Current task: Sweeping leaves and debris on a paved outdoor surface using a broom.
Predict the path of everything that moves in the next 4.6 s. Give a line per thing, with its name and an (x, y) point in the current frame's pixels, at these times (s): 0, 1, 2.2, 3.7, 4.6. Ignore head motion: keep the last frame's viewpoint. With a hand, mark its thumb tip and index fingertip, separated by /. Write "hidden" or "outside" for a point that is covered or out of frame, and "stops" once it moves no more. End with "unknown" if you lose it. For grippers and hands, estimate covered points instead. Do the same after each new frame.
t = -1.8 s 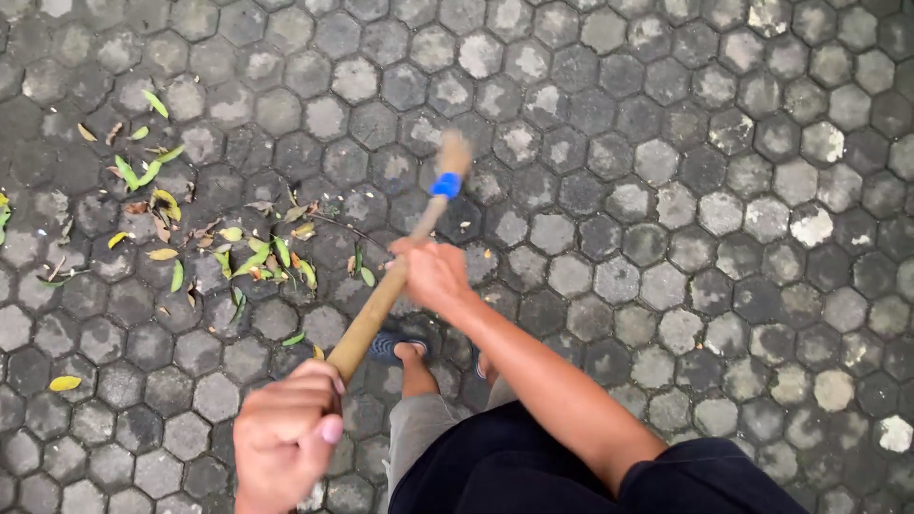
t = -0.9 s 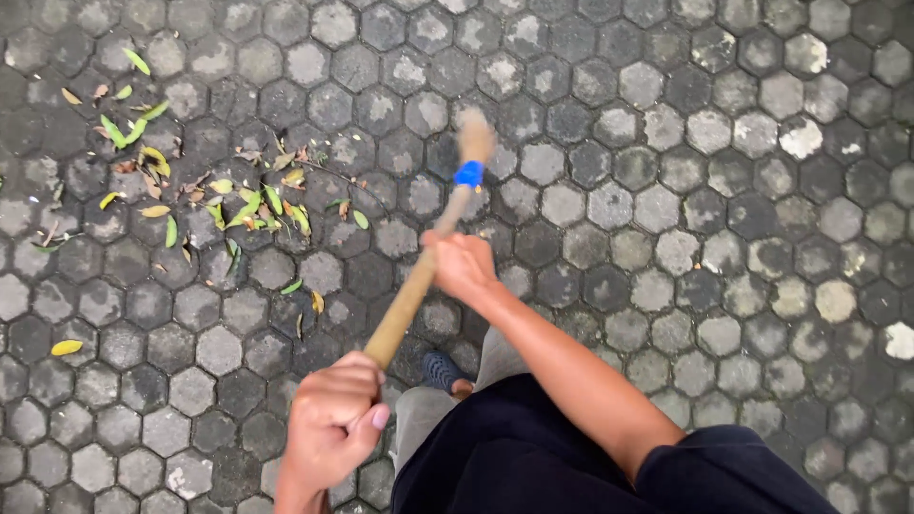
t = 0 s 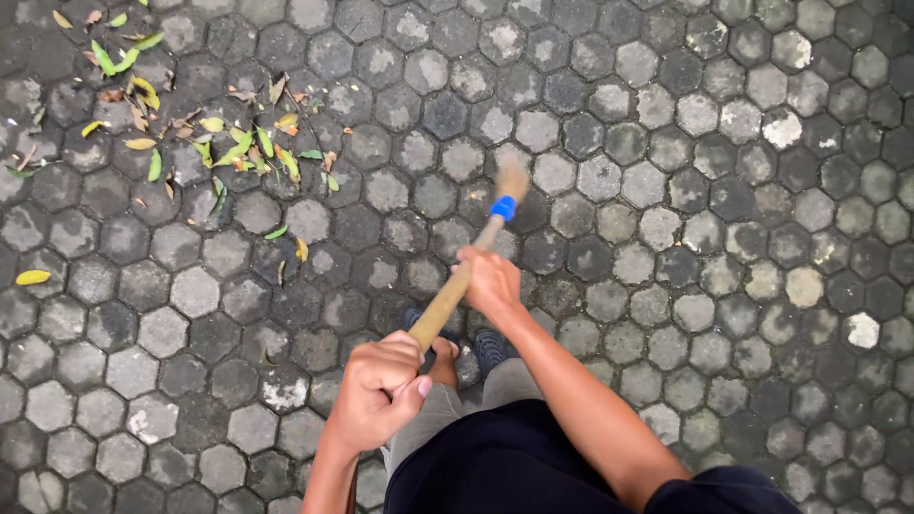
straw broom with wooden handle and blue collar: (464, 274) (403, 373) (114, 395) (68, 296) outside
pile of green and yellow leaves: (200, 128) (200, 128) outside outside outside
left hand: (431, 376)/(382, 404) (407, 512)/outside outside outside outside
right hand: (451, 268)/(454, 268) (396, 352)/(406, 350) (170, 353)/(174, 337) (139, 287)/(157, 275) (63, 285)/(83, 269)

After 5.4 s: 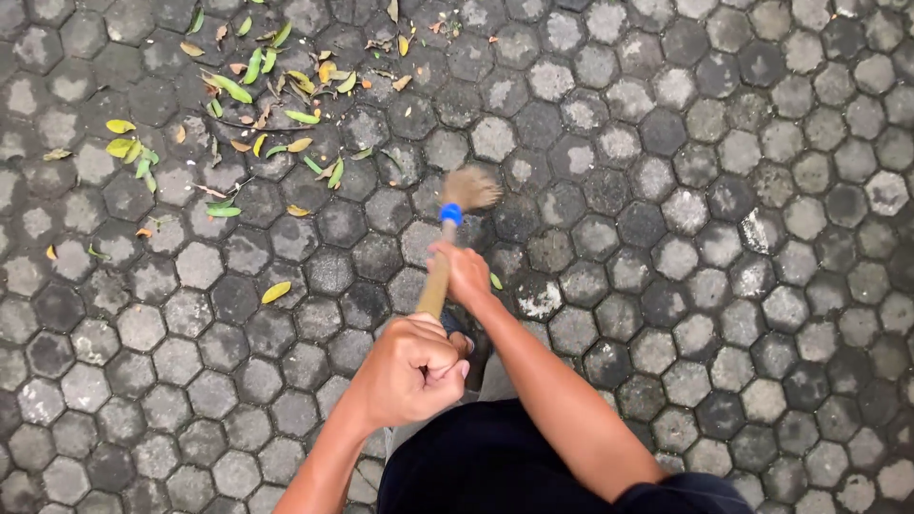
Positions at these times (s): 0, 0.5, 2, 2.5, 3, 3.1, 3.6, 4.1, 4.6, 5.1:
straw broom with wooden handle and blue collar: (441, 264) (525, 330) (350, 479) (350, 493) (310, 503) (307, 504) (169, 508) (35, 482) (45, 394) (79, 309)
pile of green and yellow leaves: (271, 107) (271, 107) (271, 107) (271, 107) (271, 107) (271, 107) (271, 107) (271, 107) (185, 133) (209, 123)
left hand: (463, 366)/(414, 379) (460, 436)/(438, 478) outside outside outside outside outside outside outside outside
right hand: (428, 260)/(428, 257) (504, 299)/(504, 290) (335, 420)/(342, 398) (347, 444)/(342, 421) (352, 436)/(351, 419) (354, 441)/(352, 422) (243, 445)/(225, 420) (124, 446)/(106, 434) (131, 359)/(152, 336) (142, 303)/(159, 284)

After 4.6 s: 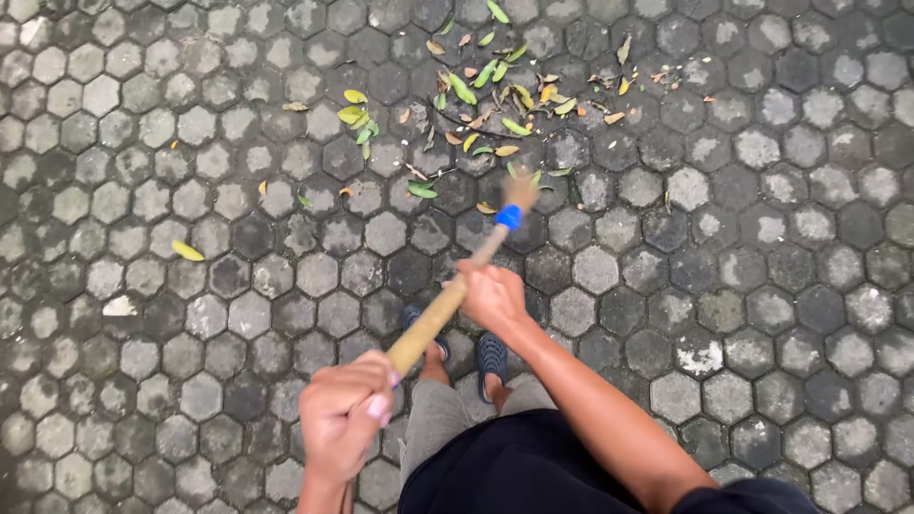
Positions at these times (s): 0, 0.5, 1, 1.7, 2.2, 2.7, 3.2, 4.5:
straw broom with wooden handle and blue collar: (458, 287) (433, 227) (343, 141) (369, 85) (490, 109) (483, 51) (497, 68) (586, 155)
pile of green and yellow leaves: (486, 107) (477, 104) (460, 79) (487, 71) (487, 71) (495, 49) (503, 47) (502, 72)
left hand: (388, 394)/(375, 431) (443, 289)/(402, 302) (274, 179)/(241, 217) (349, 106)/(311, 149) (456, 33)/(413, 77) (445, 3)/(395, 36) outside/(489, 24) (610, 186)/(561, 231)
right hand: (444, 284)/(455, 269) (423, 240)/(431, 228) (363, 179)/(359, 160) (371, 131)/(367, 112) (486, 162)/(477, 162) (465, 118)/(453, 97) (463, 131)/(455, 126) (559, 185)/(551, 169)

